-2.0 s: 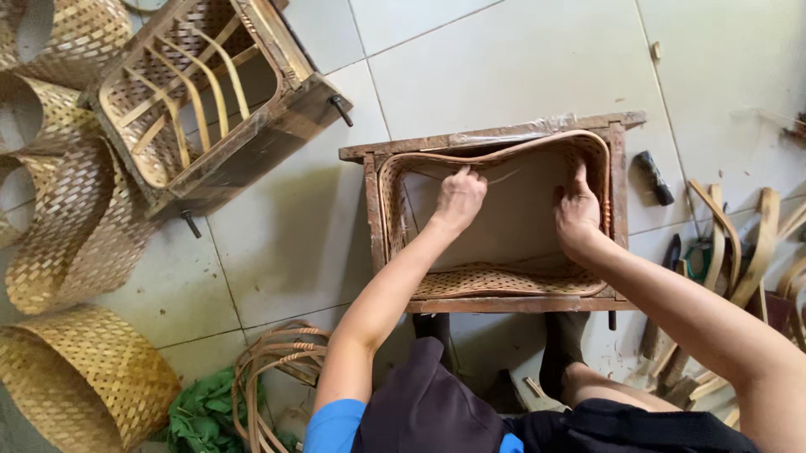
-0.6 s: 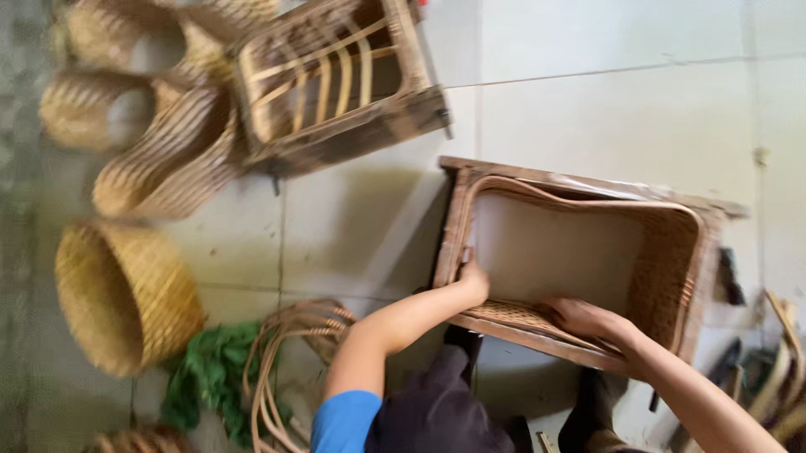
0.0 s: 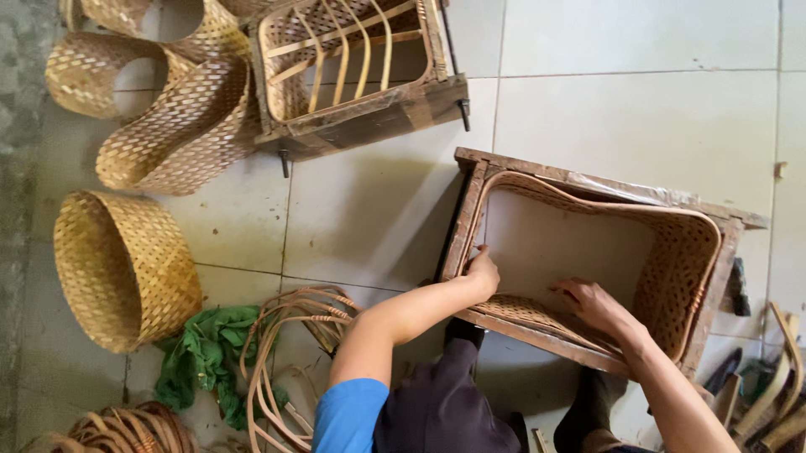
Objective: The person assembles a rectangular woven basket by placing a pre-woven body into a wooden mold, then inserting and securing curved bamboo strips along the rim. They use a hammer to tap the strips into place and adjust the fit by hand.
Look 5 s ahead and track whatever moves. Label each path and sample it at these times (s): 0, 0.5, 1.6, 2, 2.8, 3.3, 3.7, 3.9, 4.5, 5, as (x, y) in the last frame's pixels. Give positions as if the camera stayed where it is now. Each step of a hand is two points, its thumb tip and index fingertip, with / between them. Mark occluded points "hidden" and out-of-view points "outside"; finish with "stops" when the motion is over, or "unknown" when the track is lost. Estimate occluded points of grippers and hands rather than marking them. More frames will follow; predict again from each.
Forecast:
rectangular woven bamboo basket body: (592, 267) (584, 272) (571, 281) (607, 303) (594, 288) stops
knife with long wooden handle: (712, 390) (712, 390) (712, 390) (712, 390) (788, 410) (621, 152) (585, 164) (589, 156) (578, 166) (563, 174)
left hand: (482, 282)/(483, 277) (476, 286)/(479, 279) (491, 321)/(519, 328) (473, 228)/(475, 209) (473, 203)/(468, 198) (482, 198)/(477, 194) (484, 200)/(478, 195) (483, 202)/(477, 196) stops
right hand: (562, 297)/(553, 285) (559, 306)/(547, 293) (555, 340)/(534, 331) (705, 332)/(700, 308) (778, 342)/(791, 335) (549, 180)/(542, 166) (525, 184)/(523, 172) (527, 173)/(530, 171) (514, 189)/(519, 176) (506, 183)/(512, 176)

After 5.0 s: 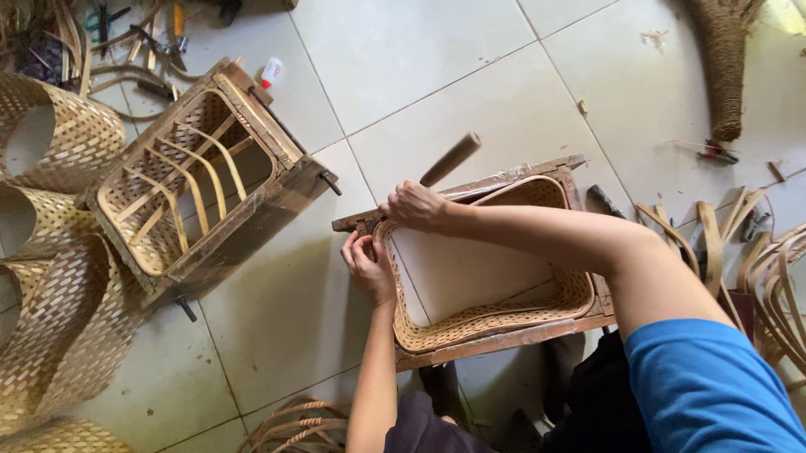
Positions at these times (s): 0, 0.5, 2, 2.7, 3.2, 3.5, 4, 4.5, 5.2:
knife with long wooden handle: (426, 182) (426, 160) (364, 178) (332, 194) (509, 302) (502, 357) (500, 374) (517, 371) (695, 318)
left hand: (376, 240)/(368, 239) (373, 243)/(367, 241) (375, 239)/(358, 229) (378, 236)/(353, 231) (393, 300)/(389, 288) (418, 367)/(419, 339) (414, 363)/(418, 338) (420, 369)/(416, 342) (537, 341)/(543, 329)
right hand: (391, 211)/(393, 202) (392, 205)/(400, 199) (377, 217)/(382, 213) (366, 220)/(367, 217) (444, 322)/(443, 305) (435, 360)/(425, 335) (433, 362)/(426, 336) (455, 363)/(440, 335) (594, 342)/(574, 321)

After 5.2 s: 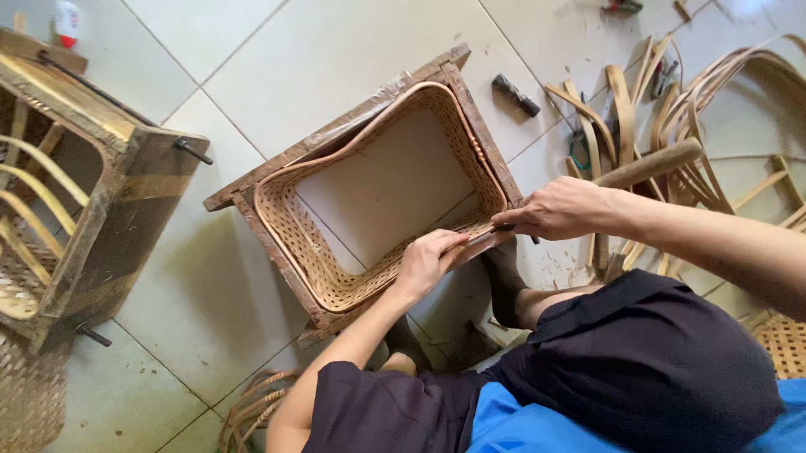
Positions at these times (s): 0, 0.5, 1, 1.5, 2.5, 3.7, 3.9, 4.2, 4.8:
knife with long wooden handle: (594, 186) (596, 223) (585, 242) (581, 253) (535, 200) (533, 219) stops
thin bamboo rim hoop: hidden hidden hidden hidden hidden hidden hidden (776, 150) (784, 191)
left hand: (460, 248)/(464, 235) (459, 250)/(457, 242) (459, 247)/(456, 240) (460, 247)/(460, 239) (368, 142)/(327, 123) (356, 142)/(325, 133) (357, 154)/(323, 136) (430, 293)/(430, 185) outside
right hand: (512, 234)/(493, 218) (515, 246)/(489, 217) (525, 212)/(536, 208) (518, 204)/(532, 211) (516, 158)/(521, 158) (395, 105)/(376, 88) (433, 125)/(418, 92) (677, 157)/(690, 137) (671, 131)/(666, 120)

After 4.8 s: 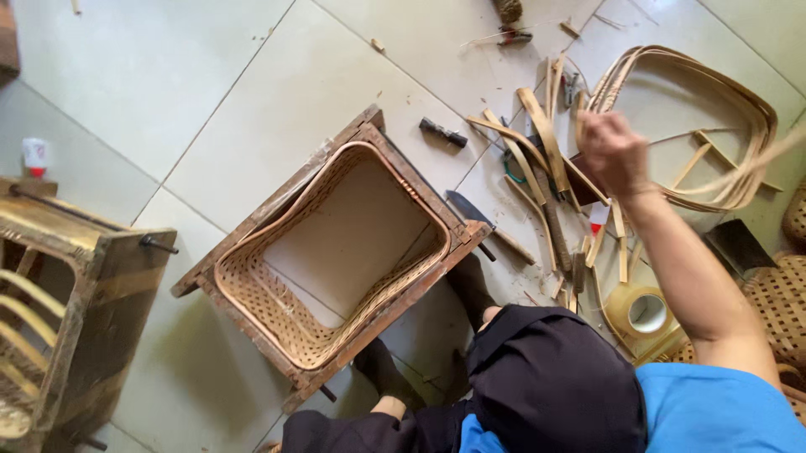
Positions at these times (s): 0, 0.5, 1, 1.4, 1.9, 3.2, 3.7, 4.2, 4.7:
thin bamboo rim hoop: (699, 157) (407, 117) (363, 190) (353, 201) (348, 193) (330, 216) (327, 216) (334, 226) (337, 221)
left hand: outside/(488, 435) outside (282, 353)/(267, 328) (330, 335)/(324, 326) (330, 336)/(325, 328) (351, 350)/(329, 340) (353, 348)/(329, 340) stops
right hand: (587, 127)/(581, 118) (418, 246)/(372, 234) (417, 288)/(371, 289) (404, 306)/(365, 303) (389, 305)/(365, 304) (380, 172)/(373, 155) (388, 130)/(385, 128) (405, 158)/(403, 146) (467, 240)/(442, 226)

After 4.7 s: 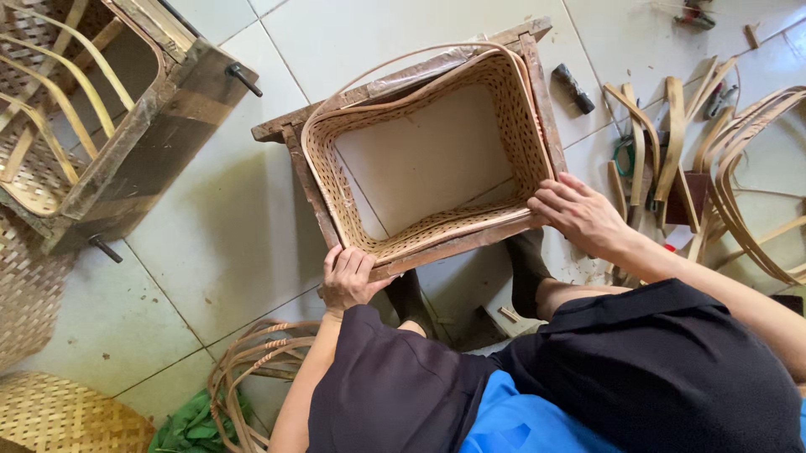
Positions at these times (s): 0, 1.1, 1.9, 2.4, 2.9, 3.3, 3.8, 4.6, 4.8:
thin bamboo rim hoop: (428, 148) (430, 152) (431, 140) (435, 138) (435, 139) (438, 135) (433, 131) (432, 124) (433, 134)
left hand: (394, 273)/(372, 260) (392, 278)/(374, 262) (399, 257)/(377, 244) (400, 258)/(378, 245) (399, 257)/(380, 244) (404, 249)/(381, 234) (400, 248)/(377, 229) (397, 246)/(377, 227) (399, 255)/(378, 233)
right hand: (550, 221)/(531, 197) (457, 236)/(456, 232) (545, 213)/(530, 193) (546, 190)/(537, 194) (544, 214)/(533, 192) (544, 206)/(532, 181) (529, 203)/(536, 191) outside outside

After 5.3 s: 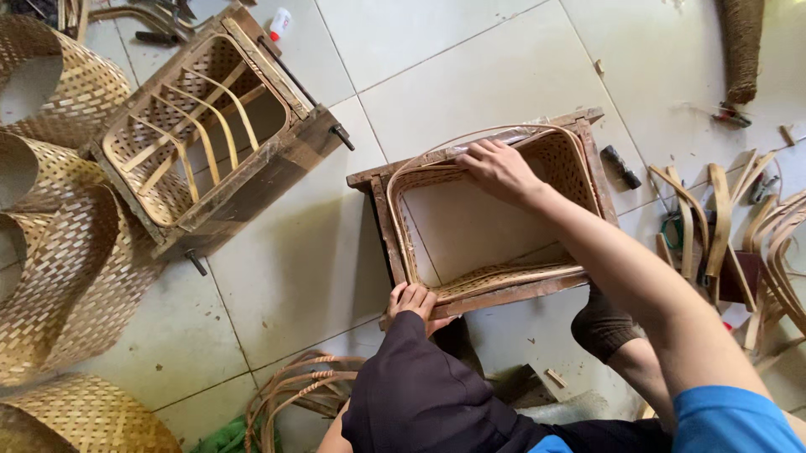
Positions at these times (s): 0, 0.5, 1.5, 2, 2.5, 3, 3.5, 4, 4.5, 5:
thin bamboo rim hoop: (494, 210) (491, 216) (496, 220) (497, 219) (498, 217) (496, 216) (484, 220) (484, 223) (480, 226) (485, 221)
left hand: (449, 319)/(433, 294) (447, 320)/(431, 298) (473, 183)/(482, 165) (484, 187)/(489, 175) (485, 186)/(490, 172) (477, 178)/(487, 168) (472, 184)/(483, 173) (474, 181)/(481, 173) (481, 200)/(480, 196) (485, 176)/(485, 174)
right hand: (464, 167)/(462, 154) (474, 160)/(463, 155) (412, 246)/(412, 220) (392, 230)/(393, 212) (395, 230)/(396, 212) (486, 239)/(482, 233) (576, 198)/(598, 176) (588, 193)/(592, 183) (581, 187)/(585, 185) (591, 189)/(597, 182)

